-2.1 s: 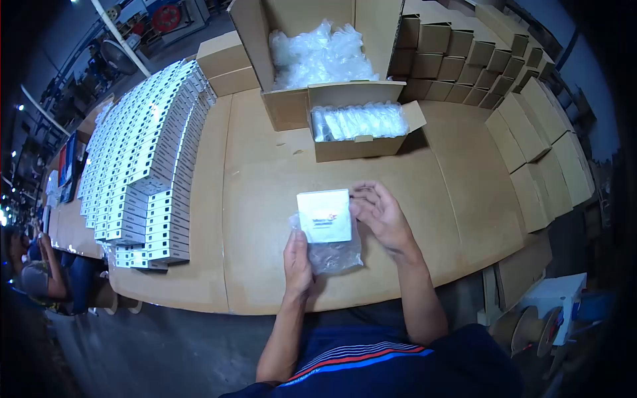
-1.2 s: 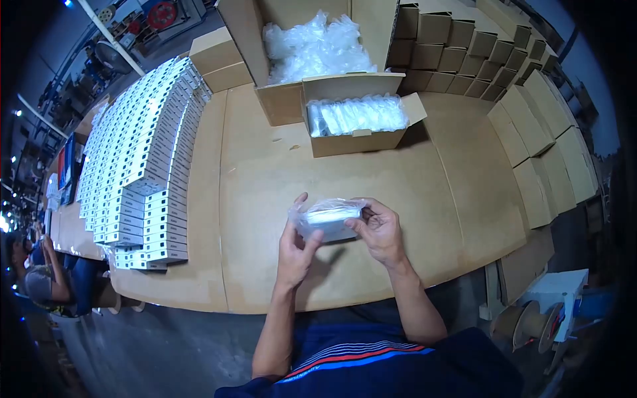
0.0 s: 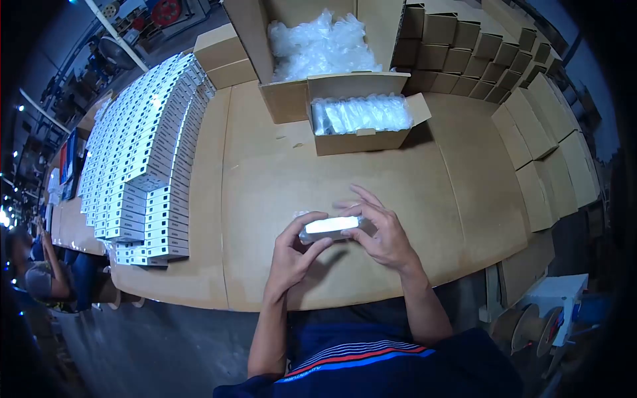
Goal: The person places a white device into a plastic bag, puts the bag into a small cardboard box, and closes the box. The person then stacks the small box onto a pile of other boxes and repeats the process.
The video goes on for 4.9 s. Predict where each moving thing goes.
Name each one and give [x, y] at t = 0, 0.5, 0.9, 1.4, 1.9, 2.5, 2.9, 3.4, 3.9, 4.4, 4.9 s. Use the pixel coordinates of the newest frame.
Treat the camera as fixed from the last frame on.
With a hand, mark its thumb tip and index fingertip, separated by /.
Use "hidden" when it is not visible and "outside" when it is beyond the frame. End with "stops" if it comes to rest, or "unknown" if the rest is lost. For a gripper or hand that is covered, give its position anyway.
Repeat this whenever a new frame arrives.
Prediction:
white square device: [331, 227] [346, 142] [328, 104] [324, 111] hidden hidden hidden hidden hidden hidden hidden
clear plastic bag: [327, 228] [342, 138] [325, 100] [324, 108] hidden hidden hidden hidden hidden hidden hidden
small cardboard box: [362, 122] [362, 122] [363, 113] [360, 113] [362, 116] [366, 114] [367, 161] [364, 167] stops
left hand: [326, 235]/[320, 211] [330, 194]/[295, 139] [343, 144]/[306, 101] [337, 140]/[308, 105] [340, 143]/[310, 107] [348, 139]/[314, 99] [358, 187]/[315, 135] [358, 183]/[315, 137] [358, 177]/[309, 136] [340, 184]/[321, 166] [337, 192]/[340, 178]
right hand: [347, 232]/[345, 217] [365, 158]/[369, 144] [332, 121]/[336, 100] [313, 134]/[326, 113] [310, 150]/[327, 113] [389, 142]/[393, 107] [386, 192]/[408, 152] [378, 191]/[402, 155] [362, 186]/[399, 148] [382, 195]/[409, 172] [375, 205]/[377, 197]

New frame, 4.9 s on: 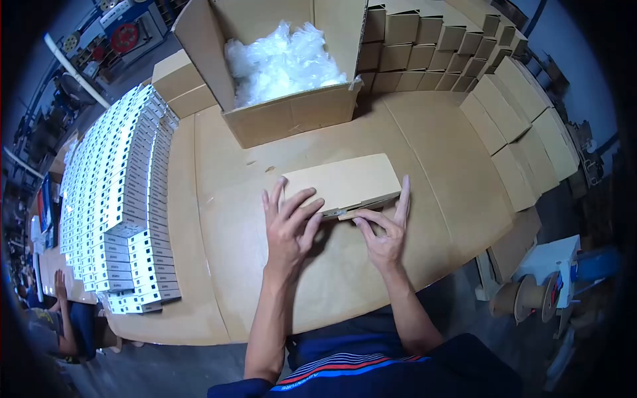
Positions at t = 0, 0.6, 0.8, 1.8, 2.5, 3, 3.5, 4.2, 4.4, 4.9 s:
small cardboard box: [340, 186] [338, 185] [338, 184] [336, 185] [336, 185] [457, 195] [538, 175] [530, 169] stops
left hand: [318, 216]/[319, 202] [334, 218]/[340, 201] [332, 213]/[338, 198] [337, 212]/[331, 214] [329, 211]/[284, 170] [433, 196]/[433, 169] [530, 154]/[541, 130] [517, 142]/[531, 128] [516, 140]/[530, 126] [496, 86]/[504, 62]
right hand: [357, 221]/[359, 214] [366, 216]/[365, 210] [364, 209]/[364, 196] [356, 209]/[364, 210] [366, 206]/[391, 140] [481, 229]/[512, 208] [547, 200]/[562, 201] [542, 194]/[556, 189] [541, 193]/[555, 189] [525, 134]/[534, 126]

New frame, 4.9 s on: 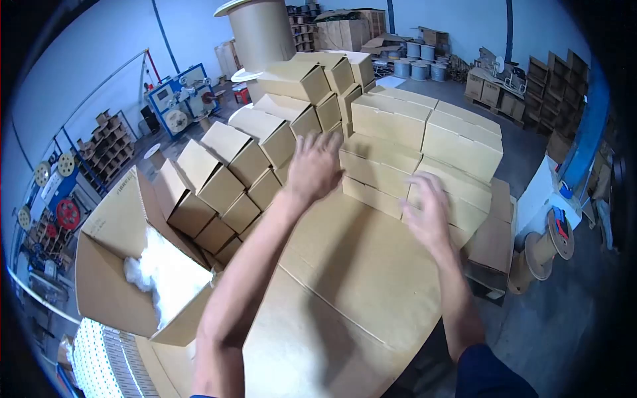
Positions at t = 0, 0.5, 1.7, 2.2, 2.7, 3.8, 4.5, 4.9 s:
small cardboard box: [294, 81] [289, 80] [289, 279] [255, 383] outside [210, 340] [213, 332] [213, 332]
left hand: [342, 173]/[336, 133] [297, 141]/[296, 114] [255, 303]/[258, 271] outside/[200, 380] outside [180, 358]/[179, 348] outside outside
right hand: [404, 200]/[411, 181] [294, 91]/[310, 58] [323, 274]/[326, 202] [287, 388]/[268, 352] [280, 363]/[286, 355] [227, 314]/[225, 298] outside/[142, 393] outside

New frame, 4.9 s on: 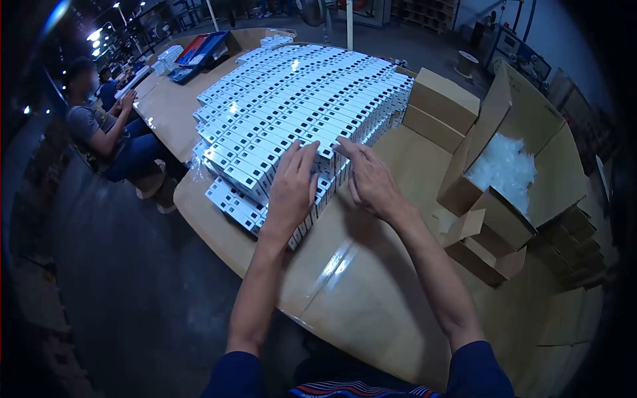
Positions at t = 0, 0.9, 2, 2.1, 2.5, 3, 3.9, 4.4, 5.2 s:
white square device: [320, 156] [470, 234] [543, 155] [541, 157] [564, 170] [512, 297] [485, 327] [484, 327] [479, 329]
clear plastic bag: hidden hidden [522, 154] [520, 152] [534, 152] [480, 295] [459, 333] [460, 332] [453, 322]
left hand: [314, 175]/[315, 144] [432, 266]/[448, 255] [527, 140]/[524, 134] [525, 132]/[524, 125] [527, 116]/[525, 110] [470, 262]/[465, 266] [460, 325]/[465, 320] [461, 318]/[468, 317] [463, 300]/[454, 277]
right hand: [353, 175]/[344, 138] [461, 246]/[458, 222] [525, 161]/[528, 154] [522, 163]/[526, 162] [540, 170]/[550, 159] [494, 303]/[485, 302] [459, 336]/[465, 335] stops

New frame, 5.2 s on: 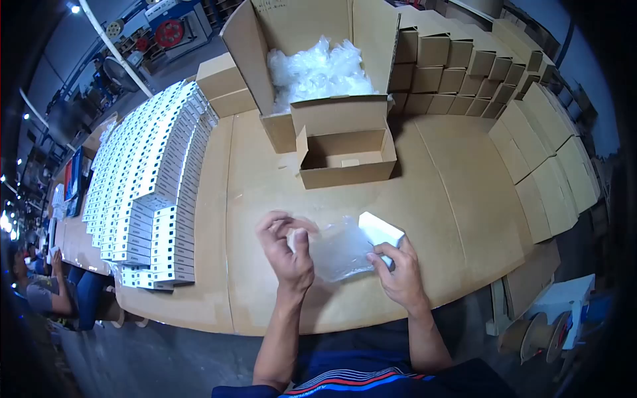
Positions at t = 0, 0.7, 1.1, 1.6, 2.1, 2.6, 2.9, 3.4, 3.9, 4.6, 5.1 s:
white square device: [381, 235] [396, 202] [340, 222] [343, 230] [329, 232] [340, 236] [337, 238] [339, 243] [337, 240] [340, 249] [362, 135]
clear plastic bag: [336, 250] [338, 251] [339, 263] [341, 261] [331, 258] [337, 243] [336, 237] [337, 241] [335, 237] [336, 250] [359, 130]
left hand: [304, 226]/[283, 211] [346, 269]/[329, 248] [346, 272]/[330, 246] [344, 267]/[330, 242] [303, 244]/[319, 236] [305, 234]/[314, 214] [301, 233]/[319, 218] [324, 233]/[333, 229] [315, 230]/[326, 231] [335, 253]/[334, 241] [324, 197]/[310, 162]
right hand: [369, 257]/[375, 252] [404, 212]/[418, 185] [355, 218]/[371, 197] [347, 217]/[356, 203] [359, 237]/[358, 225] [370, 225]/[370, 218] [359, 236]/[362, 213] [353, 239]/[350, 236] [354, 252]/[350, 240] [362, 254]/[358, 239] [371, 151]/[376, 143]

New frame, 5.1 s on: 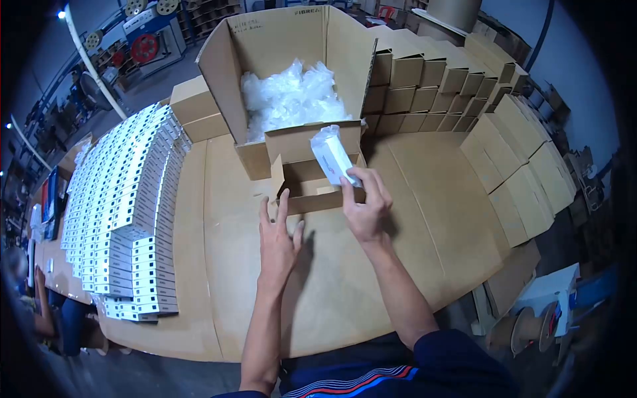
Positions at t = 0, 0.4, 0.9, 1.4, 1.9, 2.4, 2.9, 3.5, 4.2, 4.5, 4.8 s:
white square device: [335, 160] [358, 163] stops
clear plastic bag: [332, 155] [355, 159] [357, 166] stops
white square device: hidden hidden hidden [116, 236] [118, 228] [125, 237] [136, 232] [327, 76] [334, 101] [339, 193] [345, 244]
clear plastic bag: hidden hidden hidden hidden hidden hidden hidden hidden [306, 135] [319, 235] [325, 281]
left hand: [301, 225]/[286, 192] [304, 222]/[285, 193] [306, 222]/[286, 192] [251, 257]/[214, 225] [134, 243]/[111, 222] [130, 243]/[121, 232] [147, 253]/[140, 245] [292, 112]/[284, 103] [274, 145]/[264, 156] [311, 243]/[302, 225] [307, 261]/[289, 264]
right hand: [347, 180]/[351, 172] [361, 173]/[365, 163] [363, 173]/[365, 174] [324, 191]/[346, 156] [145, 227]/[120, 202] [146, 219]/[127, 196] [160, 232]/[156, 214] [326, 90]/[317, 83] [329, 108]/[318, 122] [333, 216]/[337, 218] [341, 262]/[342, 259]

